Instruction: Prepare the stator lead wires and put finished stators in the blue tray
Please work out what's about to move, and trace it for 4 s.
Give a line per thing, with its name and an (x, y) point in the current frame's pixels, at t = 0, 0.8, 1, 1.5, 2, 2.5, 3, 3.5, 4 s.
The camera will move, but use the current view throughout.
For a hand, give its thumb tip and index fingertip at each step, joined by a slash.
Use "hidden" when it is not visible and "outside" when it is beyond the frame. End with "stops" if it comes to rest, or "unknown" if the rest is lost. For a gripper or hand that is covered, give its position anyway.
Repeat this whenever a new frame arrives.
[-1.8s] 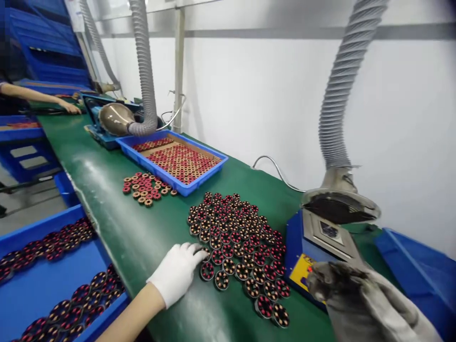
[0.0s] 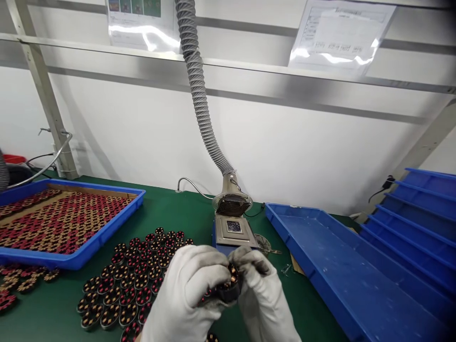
black stator with copper windings: (227, 284) (211, 271) (211, 267) (217, 265) (208, 269) (209, 269) (212, 271) (207, 276) (212, 273)
left hand: (232, 296)/(230, 280) (195, 259)/(208, 259) (203, 265)/(210, 253) (208, 279)/(218, 256) (197, 272)/(205, 264) (188, 262)/(196, 256) (201, 271)/(210, 262) (186, 267)/(193, 261) (187, 268)/(196, 261)
right hand: (253, 262)/(252, 261) (218, 270)/(211, 252) (219, 266)/(213, 249) (228, 262)/(219, 251) (213, 269)/(208, 252) (219, 270)/(210, 257) (226, 262)/(216, 256) (220, 269)/(211, 256) (227, 273)/(219, 250)

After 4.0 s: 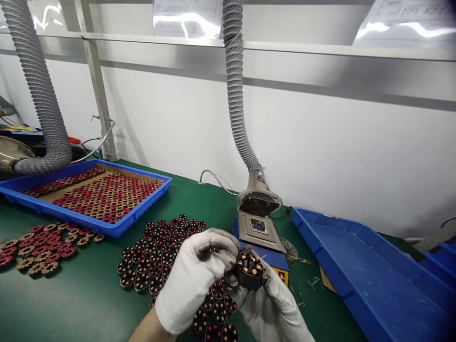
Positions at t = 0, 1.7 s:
left hand: (222, 259)/(234, 254) (236, 250)/(235, 236)
right hand: (265, 274)/(252, 248) (239, 281)/(258, 274)

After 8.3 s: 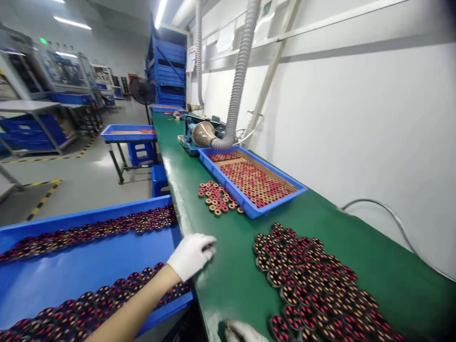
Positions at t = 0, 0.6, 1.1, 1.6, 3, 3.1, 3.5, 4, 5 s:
black stator with copper windings: (259, 250) (248, 273) hidden hidden hidden hidden hidden hidden hidden
left hand: (210, 248)/(212, 240) (247, 281)/(249, 272) unknown

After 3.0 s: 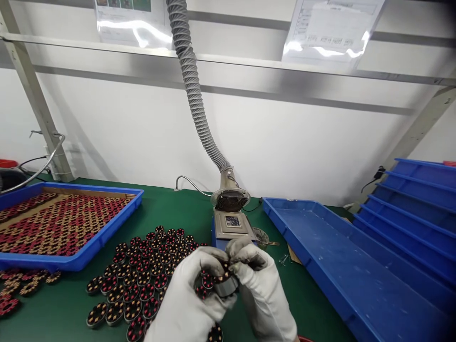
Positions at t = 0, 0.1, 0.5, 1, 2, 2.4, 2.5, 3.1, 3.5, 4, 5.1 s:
black stator with copper windings: (226, 283) (226, 274) (213, 260) (205, 260) (202, 268) (207, 260) (208, 260) (204, 265) (198, 273) (211, 259) (193, 274)
left hand: (218, 288)/(223, 277) (208, 281)/(223, 277) (205, 269)/(214, 250) (185, 255)/(195, 239) (177, 249)/(184, 245) (200, 275)/(203, 254) (203, 286)/(204, 252) (183, 263)/(190, 242) (178, 267)/(184, 264) (178, 261)/(183, 273) (191, 257)/(192, 241)
right hand: (234, 265)/(241, 263) (254, 249)/(258, 247) (222, 257)/(215, 242) (211, 260)/(210, 243) (219, 261)/(202, 254) (224, 252)/(202, 257) (223, 252)/(201, 255) (222, 266)/(215, 250) (218, 275)/(209, 252) (213, 271)/(217, 244) (194, 283)/(204, 271)

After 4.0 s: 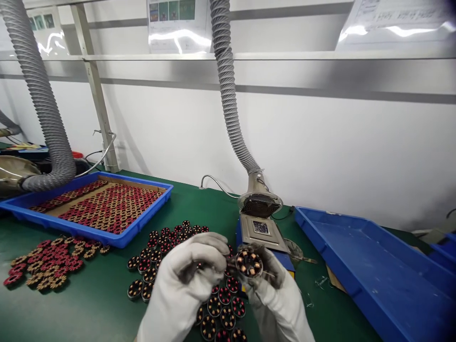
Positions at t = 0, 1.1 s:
black stator with copper windings: (249, 264) (235, 275)
left hand: (219, 259)/(226, 272) (228, 257)/(230, 241)
right hand: (251, 276)/(253, 249) (229, 284)/(244, 274)

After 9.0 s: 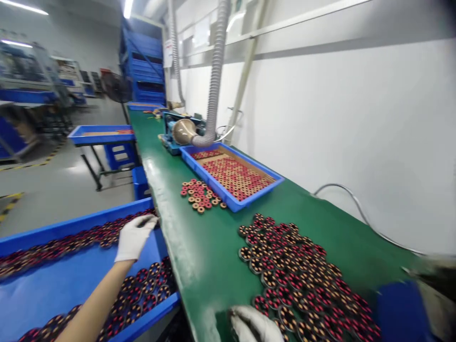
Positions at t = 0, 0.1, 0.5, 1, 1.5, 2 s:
left hand: (161, 219)/(161, 216) (181, 217)/(183, 211) (243, 259)/(250, 261) unknown

